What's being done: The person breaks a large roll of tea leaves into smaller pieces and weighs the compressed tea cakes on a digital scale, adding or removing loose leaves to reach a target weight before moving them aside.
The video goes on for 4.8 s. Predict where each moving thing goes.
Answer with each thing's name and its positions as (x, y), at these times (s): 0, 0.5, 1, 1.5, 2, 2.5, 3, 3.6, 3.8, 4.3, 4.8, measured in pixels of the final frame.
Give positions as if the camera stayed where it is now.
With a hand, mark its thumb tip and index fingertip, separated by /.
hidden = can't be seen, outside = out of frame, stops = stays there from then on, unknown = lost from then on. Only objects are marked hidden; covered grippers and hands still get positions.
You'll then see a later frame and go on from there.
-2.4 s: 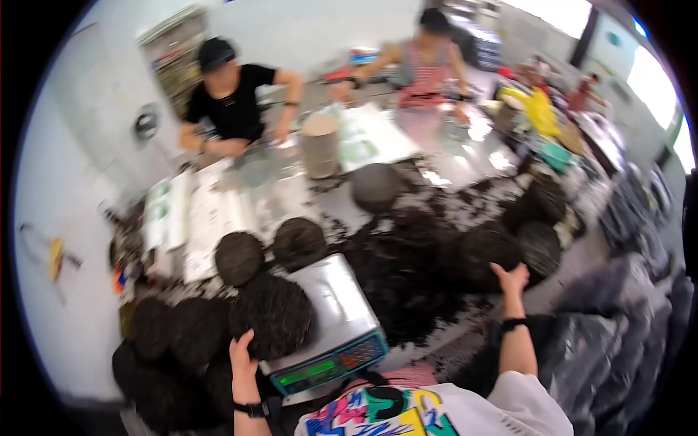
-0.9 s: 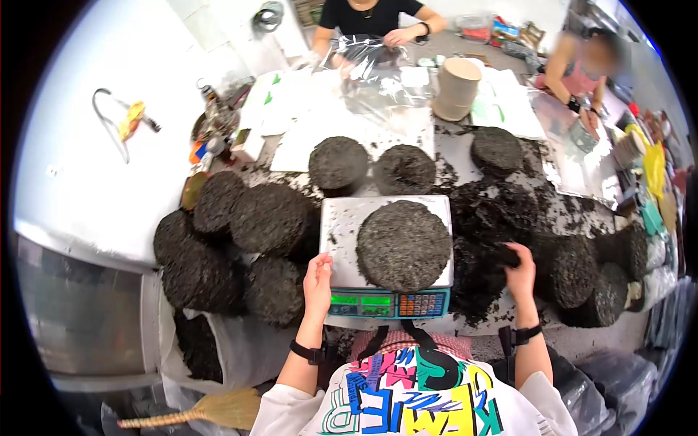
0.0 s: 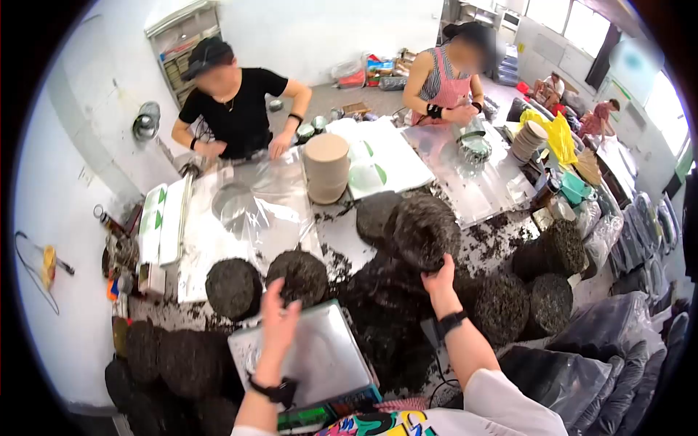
round dark tea cake: (423, 231) (436, 219) stops
round dark tea cake: (194, 362) (194, 362) (178, 360) (300, 364) hidden hidden hidden hidden hidden hidden hidden
round dark tea cake: (503, 307) (493, 311) (482, 315) (498, 306) (309, 368) (309, 368) (306, 370) (314, 314) (242, 293) (236, 304) (236, 304)
round dark tea cake: hidden hidden hidden (202, 361) (202, 361) (202, 361) (202, 361) (202, 361) (202, 359) (209, 360) (245, 371)
left hand: (292, 308)/(276, 285) (183, 369)/(175, 370) (166, 372)/(172, 371) (274, 373)/(259, 361) (241, 392)/(244, 379) (230, 421)/(233, 410) (279, 378)/(262, 364) (281, 337)/(262, 319) (184, 357)/(167, 353) (192, 373)/(171, 373) (217, 385)/(213, 375)
right hand: (442, 253)/(435, 250) (441, 232)/(436, 233) (497, 307)/(509, 300) (519, 317)/(532, 314) (361, 397)/(350, 382) (409, 333)/(413, 326) (330, 377)/(327, 365) (341, 325)/(348, 307) (263, 296)/(267, 288) (242, 351)/(234, 331) (430, 332)/(437, 314)

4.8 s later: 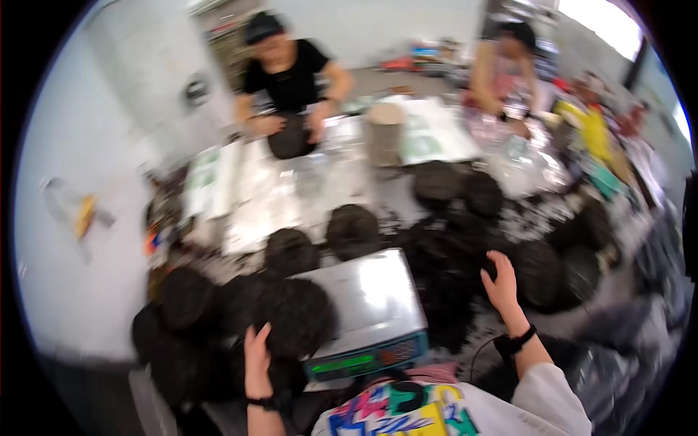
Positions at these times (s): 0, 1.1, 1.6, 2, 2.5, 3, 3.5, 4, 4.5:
round dark tea cake: (296, 316) (374, 306) (374, 306) (377, 305) (379, 302) (376, 306) (377, 306) (376, 307) (443, 235)
left hand: (266, 326)/(262, 316) (291, 347)/(291, 339) (291, 353)/(291, 345) (334, 321)/(328, 309) (302, 352)/(298, 343) (339, 318)/(326, 304) (305, 330)/(297, 320) (350, 314)/(329, 297) (421, 243)/(401, 229)
right hand: (485, 273)/(492, 256) (442, 314)/(445, 286) (461, 281)/(462, 274) (389, 330)/(377, 307) (425, 277)/(425, 264) (409, 299)/(409, 276) (451, 335)/(450, 315) (424, 316)/(415, 289) (470, 232)/(480, 228)

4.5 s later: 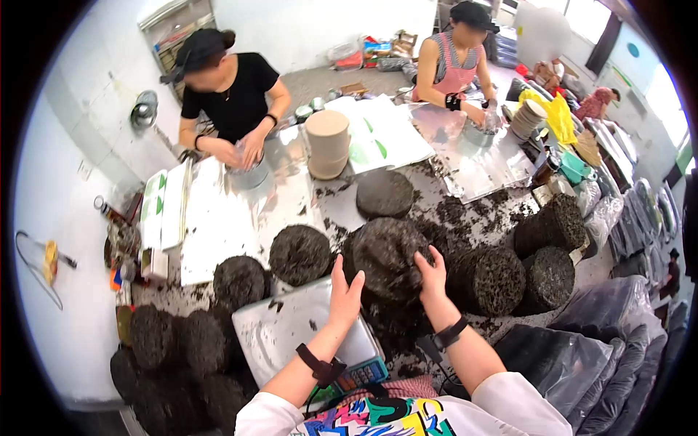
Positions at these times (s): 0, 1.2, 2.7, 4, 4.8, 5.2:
round dark tea cake: (387, 258) (435, 193) stops
rough roll of tea leaves: hidden hidden hidden (329, 337) (381, 310) (271, 355)
left hand: (358, 275)/(338, 259) (250, 373)/(228, 362) (238, 400)/(235, 390) (322, 347)/(304, 328) (334, 362)/(317, 335) (283, 355)/(279, 347)
right hand: (416, 253)/(430, 245) (451, 245)/(458, 232) (399, 371)/(396, 368) (337, 312)/(327, 313) (408, 308)/(400, 298) (297, 356)/(283, 341)

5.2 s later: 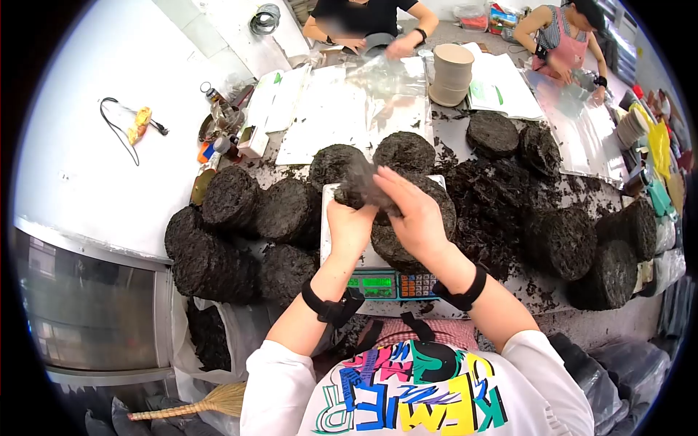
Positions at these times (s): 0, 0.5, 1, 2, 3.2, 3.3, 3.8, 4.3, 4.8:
round dark tea cake: (417, 223) (410, 219) (518, 173) (535, 149) stops
rough roll of tea leaves: (368, 191) (498, 228) hidden hidden hidden hidden hidden hidden hidden
round dark tea cake: (288, 210) (288, 210) (288, 210) (287, 208) (289, 209) (288, 209) (317, 199) (387, 218) (389, 218)
round dark tea cake: (568, 244) (568, 244) (568, 244) hidden (386, 252) (356, 253) (500, 236) (493, 222) (473, 222)
left hand: (378, 196)/(377, 189) (389, 209)/(387, 201) (458, 206)/(445, 186) (276, 222)/(258, 232) (277, 218)/(260, 220) (277, 219)/(260, 221) (293, 211)/(288, 208) (359, 195)/(356, 194) (359, 190)/(354, 192)
right hand: (393, 199)/(388, 177) (521, 221)/(533, 210) (533, 194)/(531, 188) (566, 199)/(572, 189) (410, 244)/(410, 230) (377, 242)/(381, 229) (517, 246)/(521, 236) (510, 249)/(506, 238) (495, 244)/(500, 234)

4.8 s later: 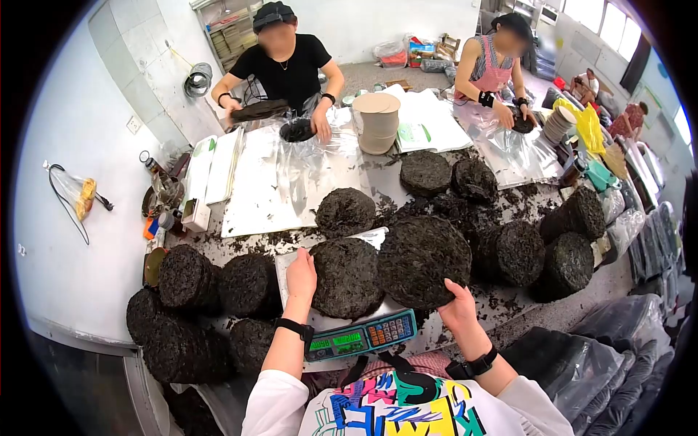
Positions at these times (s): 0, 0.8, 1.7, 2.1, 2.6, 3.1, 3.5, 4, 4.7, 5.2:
round dark tea cake: (424, 263) (353, 275) (353, 275) (353, 275) (353, 275) (358, 272) (355, 279) (364, 277) (343, 277) (275, 226)
left hand: (311, 257)/(306, 260) (292, 403)/(286, 393) (295, 300)/(282, 287) (326, 309)/(310, 292) (291, 350)/(279, 340) (337, 285)/(305, 273) (335, 294)/(309, 286) (342, 291)/(307, 282) (322, 277)/(303, 273) (254, 226)/(247, 234)
right hand: (450, 280)/(452, 269) (430, 297)/(437, 268) (471, 270)/(472, 269) (430, 262)/(432, 258) (442, 280)/(442, 281) (467, 272)/(465, 269) (442, 257)/(443, 255) (452, 244)/(452, 241) (344, 280)/(342, 277) (439, 257)/(441, 255)

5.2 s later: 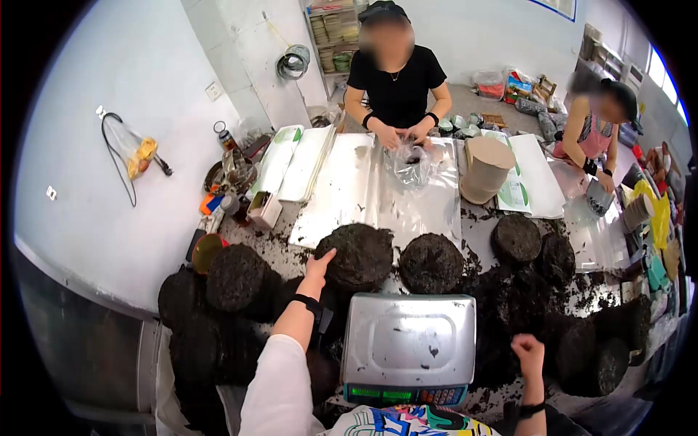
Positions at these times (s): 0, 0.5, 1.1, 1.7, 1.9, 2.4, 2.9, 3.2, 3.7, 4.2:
left hand: (334, 251)/(321, 253) (357, 272)/(356, 266) (344, 311)/(349, 314) (342, 272)/(335, 259) (339, 272)/(336, 258) (342, 260)/(340, 257) (348, 274)/(352, 273) (348, 269)/(350, 267) (211, 247)/(205, 235) (285, 382)/(270, 377)
right hand: (514, 346)/(516, 344) (434, 329)/(435, 321) (379, 339)/(383, 333) (418, 349)/(419, 344) (416, 342)/(417, 338) (414, 343)/(414, 339) (417, 346)/(416, 343) (411, 355)/(410, 351) (392, 370)/(392, 364) (476, 351)/(487, 337)

